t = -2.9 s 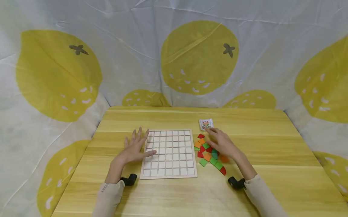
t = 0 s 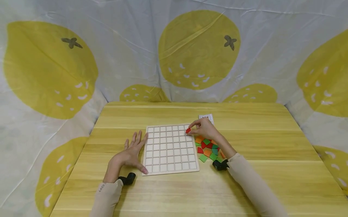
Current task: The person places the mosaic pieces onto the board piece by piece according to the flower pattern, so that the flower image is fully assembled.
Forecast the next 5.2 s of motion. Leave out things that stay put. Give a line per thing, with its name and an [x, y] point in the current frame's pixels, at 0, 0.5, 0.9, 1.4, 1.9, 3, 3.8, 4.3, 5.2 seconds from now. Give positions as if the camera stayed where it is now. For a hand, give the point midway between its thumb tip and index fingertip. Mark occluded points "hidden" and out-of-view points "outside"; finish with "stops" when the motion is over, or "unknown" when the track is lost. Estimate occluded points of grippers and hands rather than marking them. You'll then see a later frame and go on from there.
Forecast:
red quarter-circle tile: [188, 130] [177, 134] stops
red triangle tile: hidden hidden hidden hidden hidden [209, 137] [204, 133] stops
right hand: [185, 132] [173, 134] [173, 133] [172, 134] [187, 130] [207, 137] [202, 133] [205, 135] [201, 133]

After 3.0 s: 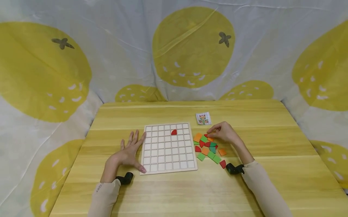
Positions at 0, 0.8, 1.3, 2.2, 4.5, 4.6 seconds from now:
red triangle tile: [206, 136] [202, 131] [202, 131] [201, 129] [167, 131] [167, 131]
right hand: [205, 135] [200, 132] [203, 134] [198, 131] [171, 128] [177, 126]

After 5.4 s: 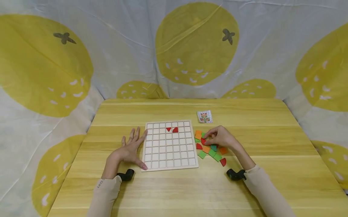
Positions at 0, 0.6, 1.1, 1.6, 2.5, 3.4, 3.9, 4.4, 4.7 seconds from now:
red quarter-circle tile: [203, 141] [203, 141] [205, 138] [209, 137] [205, 137] [206, 136] [183, 129] [165, 129] [164, 130]
right hand: [201, 142] [199, 141] [203, 138] [208, 138] [203, 139] [201, 138] [179, 130] [160, 131] [160, 131]

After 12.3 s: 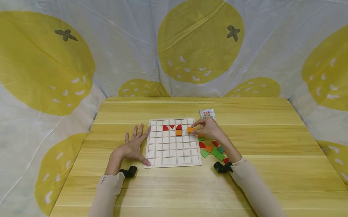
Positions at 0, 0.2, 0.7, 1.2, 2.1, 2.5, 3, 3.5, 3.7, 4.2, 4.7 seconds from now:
orange square tile: [190, 130] [179, 132] [174, 133] stops
orange square tile: [201, 134] [201, 134] [201, 134] [201, 134] [201, 134] [201, 134] [198, 130] [170, 133] [168, 133] stops
right hand: [188, 131] [177, 133] [171, 133] [169, 134] [195, 128] [198, 135] [194, 132] [167, 134] [165, 134] stops

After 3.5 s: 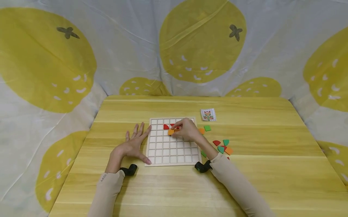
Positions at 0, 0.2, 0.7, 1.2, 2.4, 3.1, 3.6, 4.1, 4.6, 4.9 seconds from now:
right hand: [168, 134] [165, 133] [165, 133] [163, 133] [203, 129] [210, 132] [211, 133] [203, 131] [199, 131] [200, 130]

